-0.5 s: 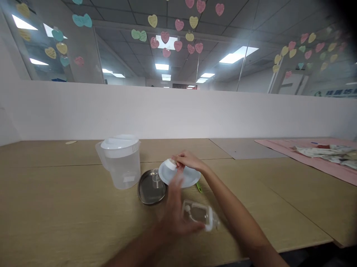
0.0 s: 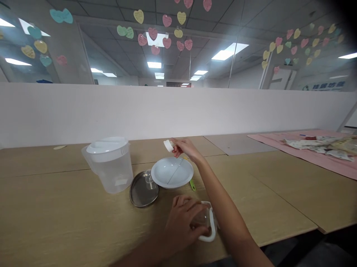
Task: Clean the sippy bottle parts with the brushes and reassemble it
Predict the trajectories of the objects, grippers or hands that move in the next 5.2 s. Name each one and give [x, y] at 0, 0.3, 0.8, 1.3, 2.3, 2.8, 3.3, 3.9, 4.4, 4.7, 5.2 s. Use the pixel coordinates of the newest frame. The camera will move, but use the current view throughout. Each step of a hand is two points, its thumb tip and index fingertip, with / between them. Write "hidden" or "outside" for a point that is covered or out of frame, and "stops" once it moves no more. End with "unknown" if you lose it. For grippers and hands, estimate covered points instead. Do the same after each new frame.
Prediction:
clear sippy bottle with white handles: [203, 220] [197, 212] [180, 204] [179, 206] [177, 204] [177, 206] [179, 205] [179, 205] [179, 204] [178, 204] [175, 204]
white screw collar: [168, 145] [180, 129] [183, 169] [178, 191] [177, 189] [178, 190] [179, 191] [179, 192] [179, 190] stops
silicone nipple with weighted straw: [173, 144] [186, 129] [183, 157] [179, 182] [178, 183] [179, 183] [179, 185] [179, 185] [179, 184] stops
left hand: [209, 231]/[210, 206] [199, 220]/[199, 199] [173, 200]/[178, 188] [165, 193]/[173, 189] [177, 204]/[170, 183] [179, 207]/[173, 183] [180, 208]/[174, 184] [182, 211]/[178, 186] [181, 209]/[178, 187] [179, 209]/[179, 187] [178, 209]/[180, 189]
right hand: [172, 138]/[175, 150] [186, 122]/[189, 137] [184, 169]/[198, 169] [179, 187]/[184, 187] [183, 189]/[174, 185] [182, 180]/[176, 176] [185, 180]/[179, 186] [183, 187]/[177, 176] [187, 186]/[183, 172] [184, 187]/[177, 176] [176, 195]/[174, 188]

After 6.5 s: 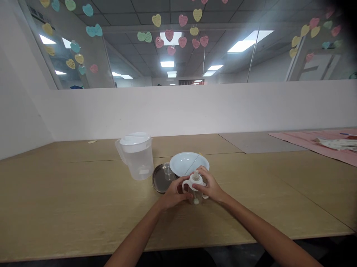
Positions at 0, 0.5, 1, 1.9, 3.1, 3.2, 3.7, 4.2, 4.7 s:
clear bottle cap: [168, 171] [168, 171] [169, 172] [196, 174] stops
left hand: [195, 197]/[194, 178] [184, 186]/[187, 177] [171, 175]/[169, 165] [196, 180]/[196, 167] [195, 178]/[196, 168] [195, 178]/[195, 168] [194, 177]/[194, 167] [195, 178]/[194, 168] [200, 185]/[188, 163]
right hand: [193, 185]/[191, 176] [193, 184]/[192, 172] [193, 184]/[192, 168] [194, 183]/[198, 165] [194, 179]/[197, 167] [194, 179]/[197, 167] [192, 179]/[193, 165] [191, 180]/[196, 165] [199, 188]/[197, 166]

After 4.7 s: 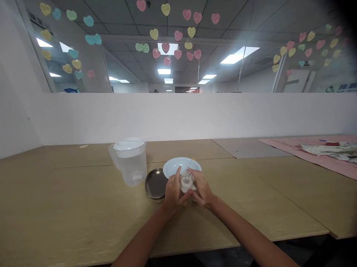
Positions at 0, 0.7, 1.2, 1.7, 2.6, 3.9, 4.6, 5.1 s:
white screw collar: [187, 183] [188, 188] [187, 184] [185, 183] [185, 183] [204, 160] [197, 168] [191, 171]
silicone nipple with weighted straw: [187, 179] [190, 182] [186, 179] [185, 177] [185, 178] [210, 158] [198, 167] [194, 169]
clear bottle cap: [187, 179] [190, 181] [193, 170] hidden hidden hidden hidden hidden
left hand: [191, 189]/[180, 167] [194, 191]/[188, 173] [194, 191]/[186, 172] [193, 189]/[185, 171] [192, 191]/[182, 171] [193, 190]/[182, 172] stops
right hand: [190, 192]/[189, 170] [190, 185]/[188, 173] [200, 173]/[194, 167] [194, 176]/[189, 178] [188, 184]/[183, 175] [205, 163]/[207, 160] [195, 172]/[199, 165] [191, 175]/[193, 168]

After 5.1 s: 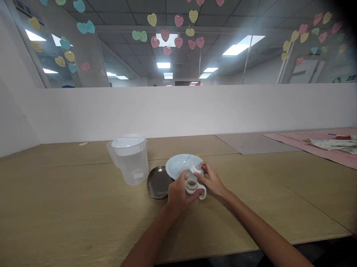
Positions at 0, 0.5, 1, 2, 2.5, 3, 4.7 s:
white screw collar: [196, 169] [195, 171] hidden hidden [179, 167] stops
silicone nipple with weighted straw: [199, 167] [200, 169] [206, 163] hidden hidden hidden hidden
clear plastic pitcher with white lid: [131, 159] [131, 159] [131, 159] [131, 159] [131, 159] hidden [161, 150]
left hand: [199, 189]/[189, 172] [199, 188]/[191, 171] [200, 169]/[210, 154] [176, 166]/[179, 161] [128, 127]/[118, 119] unknown
right hand: [196, 173]/[198, 166] [196, 172]/[196, 168] [199, 164]/[203, 159] [195, 167]/[197, 166] [200, 161]/[201, 156] [204, 161]/[205, 160] [193, 188]/[196, 185]

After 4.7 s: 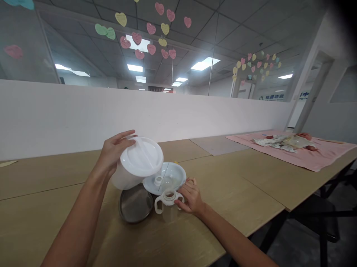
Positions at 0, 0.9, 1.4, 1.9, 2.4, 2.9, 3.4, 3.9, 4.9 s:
silicone nipple with weighted straw: hidden hidden hidden hidden hidden hidden [162, 160] [167, 150] hidden
clear plastic pitcher with white lid: [137, 164] [111, 159] [103, 169] stops
yellow sponge brush with green handle: [186, 188] [186, 188] [186, 179] [186, 172] [186, 166] [184, 166] [186, 162] [180, 168] [184, 165]
left hand: [138, 140]/[136, 132] [94, 136]/[85, 132] [89, 139]/[89, 142] [84, 140]/[78, 135] [169, 183]/[166, 184] [163, 187]/[163, 186] [164, 162]/[165, 160] [165, 155]/[163, 146] unknown
right hand: [175, 201]/[178, 196] [191, 175]/[185, 180] [187, 181]/[185, 179] [190, 185]/[185, 181] [193, 178]/[189, 172] [192, 178]/[187, 173] [195, 175]/[194, 182] [192, 178]/[192, 185] [197, 172]/[196, 182]

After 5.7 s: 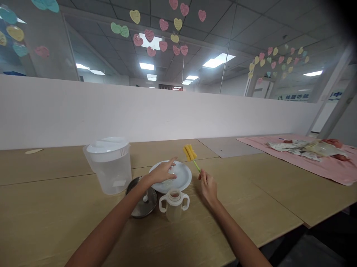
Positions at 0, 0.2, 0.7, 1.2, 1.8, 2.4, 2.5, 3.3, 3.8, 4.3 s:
white screw collar: [163, 177] [163, 177] [163, 177] [163, 177] [163, 177] [163, 177] [163, 177] [163, 177] [164, 178] [175, 160]
clear bottle cap: [173, 173] [171, 172] [170, 158] [163, 159] [137, 188] [136, 196] stops
yellow sponge brush with green handle: [194, 159] [192, 160] [183, 170] [183, 170] [188, 165] [189, 164] [196, 163] [187, 167] stops
small clear silicone teat: hidden hidden hidden hidden hidden hidden [165, 164] [135, 192] [136, 197] [137, 202]
left hand: [176, 176]/[177, 158] [175, 177]/[176, 160] [171, 163]/[174, 153] [167, 166]/[168, 154] [138, 187]/[142, 181] [169, 180]/[171, 179] [170, 169]/[171, 168] [137, 192]/[140, 185] [161, 178]/[164, 176] [172, 161]/[172, 162]
right hand: [202, 170]/[199, 181] [202, 170]/[199, 181] [193, 177]/[196, 185] [194, 178]/[196, 186] [197, 173]/[200, 184] [198, 173]/[200, 183] [201, 174]/[199, 182] [197, 175]/[200, 185] stops

